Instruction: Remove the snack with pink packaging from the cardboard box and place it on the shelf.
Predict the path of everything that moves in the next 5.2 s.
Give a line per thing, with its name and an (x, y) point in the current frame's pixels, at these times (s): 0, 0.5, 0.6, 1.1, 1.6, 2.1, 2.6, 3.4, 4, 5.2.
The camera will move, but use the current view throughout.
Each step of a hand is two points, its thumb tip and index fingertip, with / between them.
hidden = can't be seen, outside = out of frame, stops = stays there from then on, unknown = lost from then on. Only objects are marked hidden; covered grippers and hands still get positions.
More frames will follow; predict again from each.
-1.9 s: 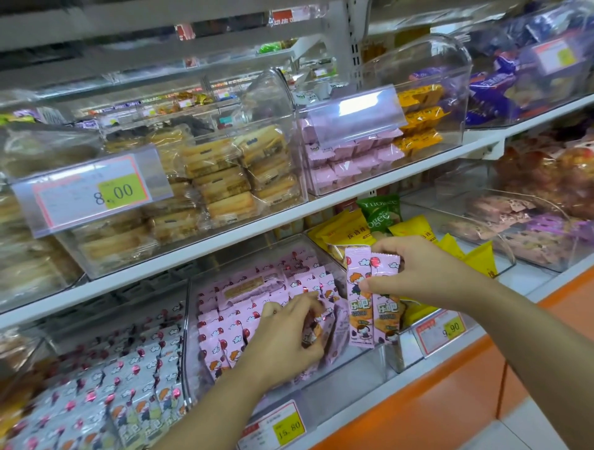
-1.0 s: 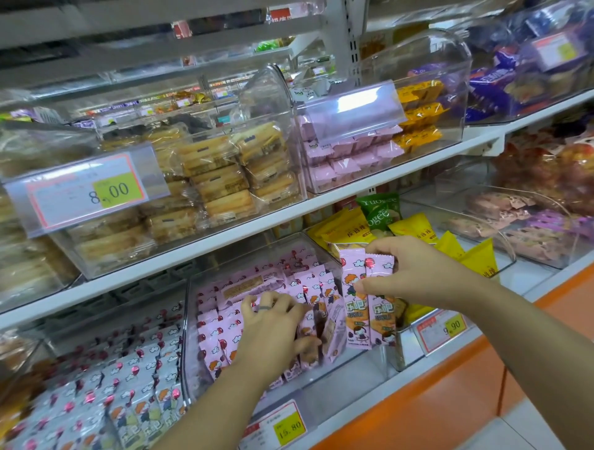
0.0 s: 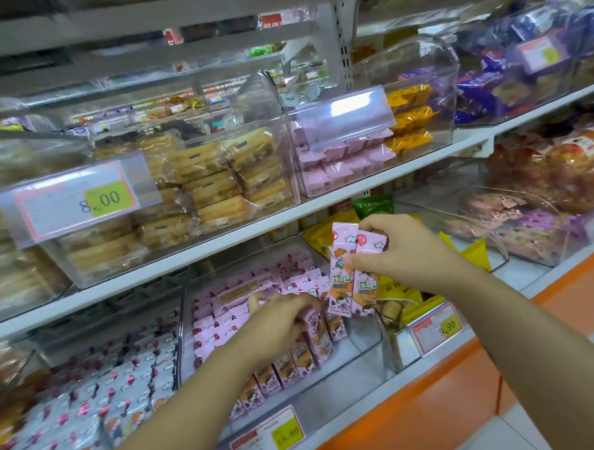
pair of pink snack packets: (355, 271) (341, 280) (341, 286) (323, 328) (320, 327) (305, 325) (305, 325) hidden hidden hidden
pink snack packet: (316, 332) (313, 323) (307, 312) (266, 300) (250, 301) (221, 313) (206, 317) (331, 282) (313, 326) (300, 351)
pink snack packet: (334, 336) (334, 336) (334, 336) (334, 336) (334, 336) (298, 374) (280, 356) (315, 342) hidden hidden
left hand: (305, 315)/(322, 301) (309, 311)/(307, 308) (303, 300)/(300, 295) (257, 306)/(258, 281) (241, 308)/(240, 286) (215, 322)/(210, 302) (203, 321)/(190, 307) (296, 298)/(295, 284) (285, 332)/(284, 304) (272, 347)/(277, 317)
right hand: (339, 255)/(349, 243) (325, 266)/(332, 246) (324, 271)/(329, 244) (325, 314)/(317, 300) (317, 314)/(308, 286) (264, 357)/(284, 379) (276, 331)/(261, 316) (329, 274)/(324, 252) (301, 312)/(289, 279) (297, 329)/(281, 308)

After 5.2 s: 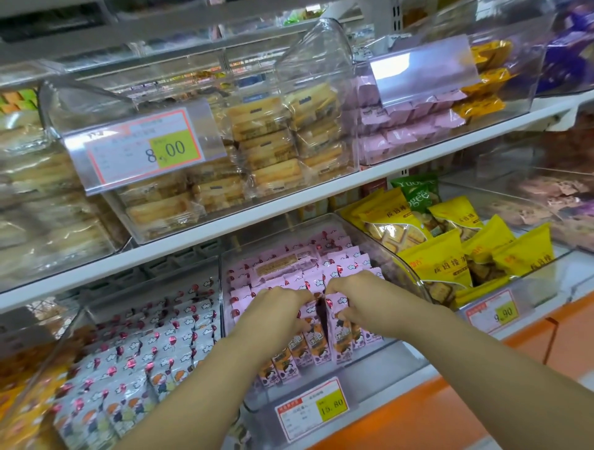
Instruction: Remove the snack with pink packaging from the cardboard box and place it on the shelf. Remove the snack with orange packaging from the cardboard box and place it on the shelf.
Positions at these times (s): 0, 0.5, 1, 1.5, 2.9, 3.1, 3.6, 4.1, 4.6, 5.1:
pink snack packet: (340, 327) (332, 319) (328, 314) (329, 321) hidden hidden hidden hidden hidden hidden
pink snack packet: (284, 264) (284, 264) (284, 264) (284, 264) (388, 306) (391, 307) (384, 325) (374, 349) hidden hidden
left hand: (309, 321)/(314, 292) (311, 319)/(311, 293) (311, 319)/(311, 287) (318, 311)/(310, 275) (393, 298)/(379, 273) (397, 297)/(382, 268) (317, 350)/(331, 326) outside outside outside
right hand: (337, 304)/(320, 282) (328, 299)/(315, 283) (324, 295)/(313, 281) (317, 305)/(306, 277) (406, 288)/(396, 266) (403, 284)/(396, 266) (334, 354)/(324, 350) outside outside outside

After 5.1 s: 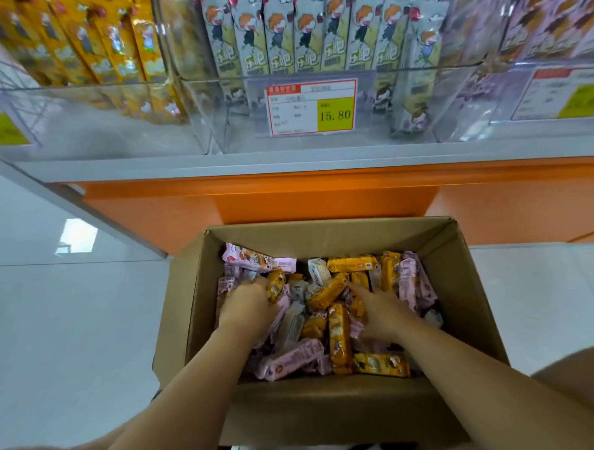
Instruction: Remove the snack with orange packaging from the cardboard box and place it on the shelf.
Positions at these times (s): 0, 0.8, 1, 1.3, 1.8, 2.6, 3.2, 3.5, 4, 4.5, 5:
orange snack packet: (274, 285) (322, 291) (324, 276) (326, 282) (319, 289) (317, 273) (317, 278) (314, 276) (313, 274) (308, 267) (287, 264)
orange snack packet: (352, 264) (352, 264) (349, 259) (351, 259) (355, 258) (345, 267) (340, 268) (335, 265) (332, 261) (340, 265) (357, 247)
orange snack packet: (340, 338) (340, 338) (340, 338) (340, 338) (340, 338) (343, 310) (337, 308) (335, 304) (334, 305) (328, 314) (329, 329)
orange snack packet: (359, 292) (349, 274) (359, 280) (355, 286) (346, 277) (345, 268) (340, 266) (344, 263) (338, 258) (336, 260) (368, 228)
left hand: (275, 300)/(265, 284) (336, 304)/(332, 278) (355, 325)/(343, 283) (339, 321)/(333, 281) (326, 318)/(329, 282) (337, 309)/(319, 261) (338, 299)/(335, 267) (337, 291)/(321, 256) (332, 281)/(314, 253) (329, 284)/(325, 248) (331, 273)/(319, 202)
right hand: (361, 333)/(346, 278) (339, 291)/(352, 250) (354, 289)/(361, 248) (349, 295)/(370, 250) (351, 352)/(342, 274) (349, 285)/(366, 249) (338, 272)/(348, 249) (336, 273)/(348, 253) (333, 269)/(338, 249) (325, 279)/(325, 267) (329, 275)/(335, 263)

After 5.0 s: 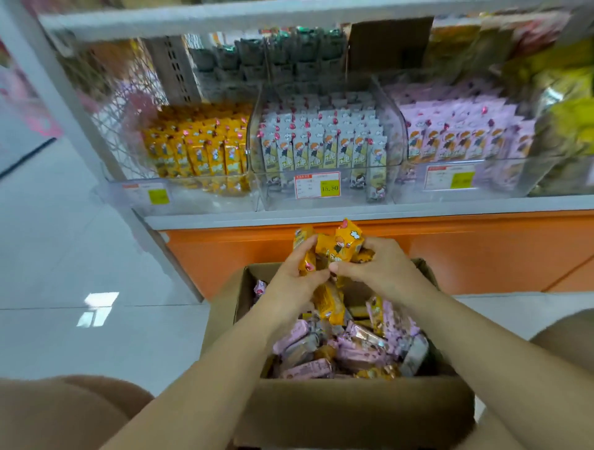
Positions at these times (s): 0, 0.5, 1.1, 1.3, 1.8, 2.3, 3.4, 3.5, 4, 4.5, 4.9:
orange snack packet: (305, 251) outside (83, 25) (109, 52) (50, 37) outside outside outside (91, 120) (99, 126) (85, 134)
orange snack packet: (342, 250) (209, 108) (182, 71) (193, 79) (133, 39) (88, 85) (75, 91) (74, 96) (127, 128) (106, 133) (106, 133)
orange snack packet: (329, 299) (222, 186) (202, 115) (210, 122) (182, 108) hidden hidden hidden hidden (203, 120) (213, 127)
orange snack packet: (347, 240) (240, 117) (202, 97) (210, 103) (218, 112) stops
orange snack packet: hidden hidden (185, 79) (195, 86) (180, 89) stops
left hand: (329, 267)/(321, 230) (223, 149)/(211, 96) (196, 96)/(189, 70) (200, 108)/(188, 84) (156, 101)/(149, 70) (120, 95)/(112, 93) (161, 111)/(133, 114) (160, 116)/(131, 118) (170, 149)/(159, 151) (181, 159)/(161, 154) (175, 156)/(169, 155)
right hand: (328, 265)/(330, 257) (211, 149)/(213, 119) (210, 107)/(196, 70) (222, 107)/(203, 77) (192, 79)/(176, 47) (155, 94)/(145, 82) (150, 123)/(148, 107) (147, 127)/(144, 87) (169, 138)/(170, 116) (183, 127)/(182, 104) (213, 142)/(215, 112)

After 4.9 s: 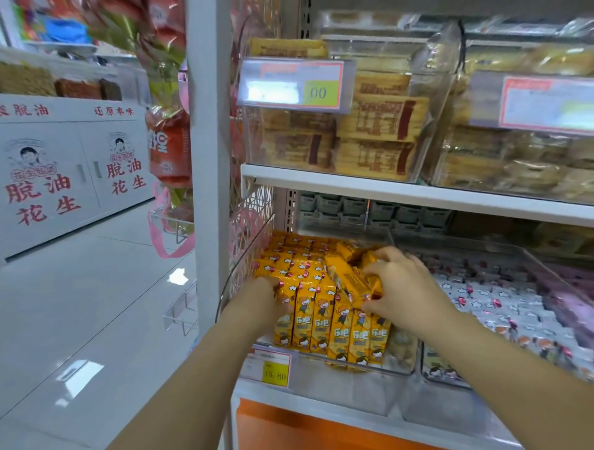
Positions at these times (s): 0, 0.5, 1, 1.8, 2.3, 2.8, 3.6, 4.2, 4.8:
orange snack packet: (348, 279) (361, 273) (272, 283) (258, 312) hidden hidden hidden hidden hidden
orange snack packet: (371, 272) hidden hidden (339, 275) (313, 284) (391, 315) (359, 329) (342, 326) (337, 333)
left hand: (292, 303)/(282, 297) (333, 287)/(338, 251) (230, 274)/(237, 268) (261, 276)/(266, 276) (272, 287)/(276, 271) (330, 310)/(333, 279) (304, 301)/(318, 271) (308, 306)/(317, 271) (313, 310)/(312, 285)
right hand: (353, 304)/(356, 265) (362, 274)/(371, 250) (269, 273)/(277, 247) (339, 282)/(344, 255) (306, 268)/(317, 249) (373, 306)/(380, 283) (347, 327)/(342, 296) (331, 323)/(328, 293) (331, 327)/(321, 298)

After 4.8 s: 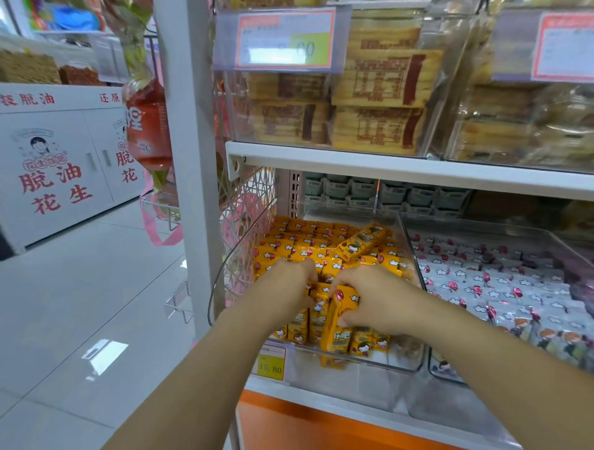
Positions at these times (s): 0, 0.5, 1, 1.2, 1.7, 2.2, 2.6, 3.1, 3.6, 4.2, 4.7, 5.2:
orange snack packet: (338, 325) (330, 316) (324, 300) (333, 277) (323, 302) (325, 307) (325, 312) (324, 307) hidden hidden hidden hidden
orange snack packet: (362, 242) (362, 242) (362, 242) (362, 242) (362, 242) (362, 242) (362, 242) (339, 241) (375, 297) (393, 328) (396, 334) (396, 334)
left hand: (314, 299)/(313, 273) (301, 294)/(309, 270) (299, 292)/(305, 275) (299, 288)/(305, 272) (301, 294)/(309, 268) (305, 295)/(334, 257) (305, 299)/(331, 270) (309, 254)/(314, 230) (376, 268)/(369, 235) (394, 313)/(395, 283) (390, 305)/(399, 256) outside
right hand: (332, 318)/(322, 288) (324, 310)/(319, 280) (315, 282)/(315, 248) (328, 263)/(325, 231) (316, 293)/(311, 252) (343, 328)/(337, 331) (341, 287)/(333, 292) (352, 242)/(324, 221) (401, 319)/(347, 308) (417, 291)/(406, 280) (450, 291)/(431, 280) outside

